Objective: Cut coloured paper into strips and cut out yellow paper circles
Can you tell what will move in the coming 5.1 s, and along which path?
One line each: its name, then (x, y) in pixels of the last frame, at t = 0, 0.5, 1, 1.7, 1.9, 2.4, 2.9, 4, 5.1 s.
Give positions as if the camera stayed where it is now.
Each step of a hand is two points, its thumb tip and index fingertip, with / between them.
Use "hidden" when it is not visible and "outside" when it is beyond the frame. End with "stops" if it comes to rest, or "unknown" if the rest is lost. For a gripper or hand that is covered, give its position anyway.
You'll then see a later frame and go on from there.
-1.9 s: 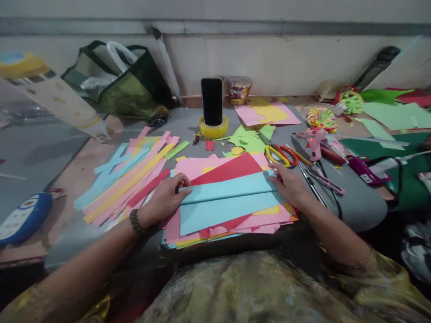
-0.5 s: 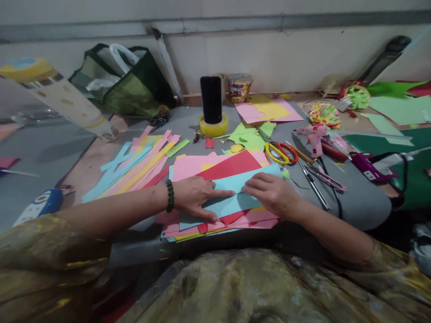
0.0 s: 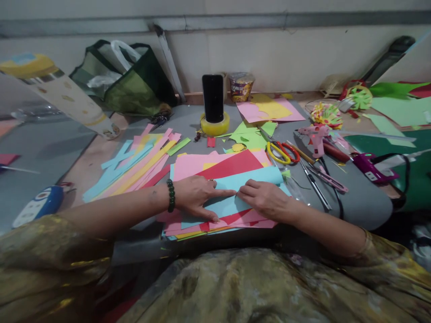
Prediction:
left hand: (217, 221)/(232, 193) (218, 222)/(233, 193) (193, 241)/(202, 200) (193, 237)/(192, 198) (195, 237)/(192, 199) (188, 241)/(186, 200) (184, 223)/(189, 201) (237, 198)/(240, 174) (215, 201)/(217, 184)
right hand: (242, 199)/(237, 197) (272, 194)/(261, 197) (281, 192)/(263, 193) (287, 196)/(270, 192) (291, 197)/(272, 193) (292, 195)/(273, 193) (270, 181)/(265, 171) (260, 179)/(256, 165) (268, 172)/(265, 167)

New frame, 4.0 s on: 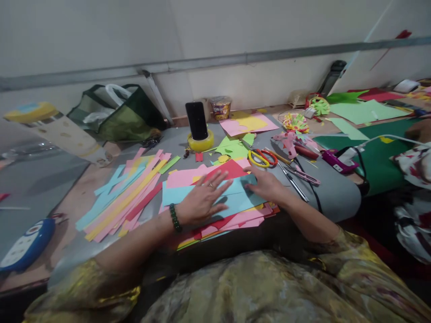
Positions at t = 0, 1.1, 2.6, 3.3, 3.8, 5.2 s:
silver and black craft knife: (295, 186) (295, 186) (295, 186) (295, 186) (294, 180) (282, 198)
left hand: (226, 203)/(227, 181) (205, 209)/(206, 193) (229, 183)/(230, 182) (230, 185)/(232, 179) (229, 181)/(230, 183) (239, 196)/(247, 186)
right hand: (245, 183)/(240, 172) (251, 177)/(249, 172) (245, 176)/(249, 172) (247, 173)/(243, 175) (288, 177)/(294, 182) (286, 199)/(286, 201)

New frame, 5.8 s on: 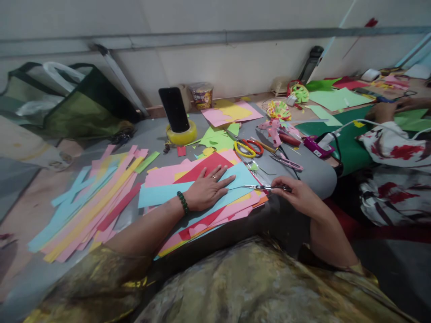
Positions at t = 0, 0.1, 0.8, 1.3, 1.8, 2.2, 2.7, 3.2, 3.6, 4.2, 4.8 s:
light blue folded paper: (204, 188) (204, 189) (207, 189) (209, 190) (212, 191) (211, 191) (210, 192) (211, 191) (211, 191) (218, 189) (220, 189)
silver and black craft knife: (267, 188) (264, 188) (264, 190) (268, 189) (261, 192) (246, 195) (247, 194) (234, 199) (231, 199) (234, 199) (211, 211)
left hand: (228, 188)/(235, 177) (228, 188)/(235, 177) (234, 188)/(239, 175) (223, 194)/(232, 182) (223, 195)/(232, 182) (224, 196)/(231, 182) (207, 198)/(217, 184) unknown
right hand: (270, 189)/(270, 191) (269, 190)/(269, 191) (269, 191)/(269, 192) (271, 189)/(270, 191) (267, 193)/(265, 194) (252, 197)/(252, 198) (253, 195)/(253, 196) (244, 199)/(243, 201) (238, 199)/(237, 201) (243, 198)/(242, 200) (220, 210)/(218, 211)

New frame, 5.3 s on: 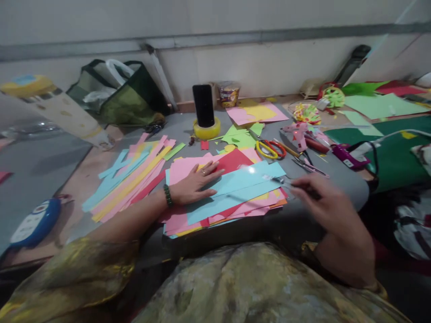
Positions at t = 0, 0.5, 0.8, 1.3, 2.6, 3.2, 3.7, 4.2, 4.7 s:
light blue folded paper: (234, 185) (236, 184) (236, 185) (228, 187) (220, 186) (216, 185) (218, 184) (220, 179) (222, 178)
silver and black craft knife: (291, 184) (314, 176) (303, 175) (295, 170) stops
left hand: (218, 192)/(226, 174) (205, 192)/(211, 187) (204, 196)/(210, 194) (202, 198)/(208, 200) (198, 194)/(198, 197) (191, 193)/(189, 198) (183, 191)/(181, 197) (180, 188)/(172, 196) (179, 190)/(171, 199)
right hand: (288, 188)/(287, 191) (316, 182)/(316, 185) (289, 175)/(286, 175) (239, 194)/(237, 189) (242, 178)/(243, 183) (240, 178)/(247, 182) (249, 180)/(254, 183) (259, 163)/(261, 162) (265, 159)/(268, 163)

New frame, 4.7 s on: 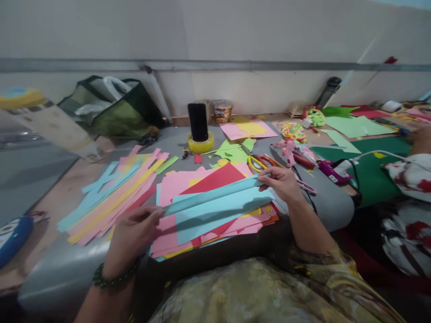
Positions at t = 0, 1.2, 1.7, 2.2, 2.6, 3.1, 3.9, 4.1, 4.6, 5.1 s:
left hand: (168, 208)/(159, 218) (167, 209)/(161, 224) (174, 208)/(161, 220) (174, 212)/(165, 220) (172, 210)/(179, 202) (184, 223)/(199, 211) (221, 235)/(212, 214) (221, 235)/(221, 205) (235, 227)/(238, 195) (236, 223)/(243, 192)
right hand: (254, 177)/(258, 179) (250, 177)/(258, 181) (240, 185)/(249, 191) (242, 186)/(247, 188) (245, 186)/(243, 180) (245, 188)/(241, 179) (245, 188)/(239, 178) (244, 188)/(238, 177) (244, 188)/(238, 177) (248, 185)/(242, 170)

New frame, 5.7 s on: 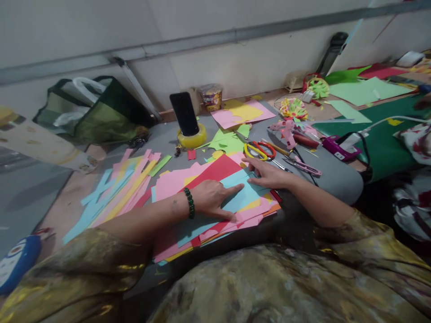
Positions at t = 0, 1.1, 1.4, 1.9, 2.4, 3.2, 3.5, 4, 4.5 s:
left hand: (236, 222)/(239, 185) (194, 263)/(181, 218) (194, 257)/(182, 218) (188, 253)/(180, 219) (176, 241)/(178, 211) (227, 190)/(228, 185) (226, 190)/(227, 188) (227, 189)/(234, 177) (229, 184)/(229, 188)
right hand: (247, 181)/(238, 161) (253, 177)/(241, 166) (216, 208)/(207, 205) (244, 193)/(243, 191) (248, 177)/(246, 173) (249, 182)/(249, 179) (250, 185)/(250, 179) (250, 181)/(251, 184) (274, 169)/(272, 171)

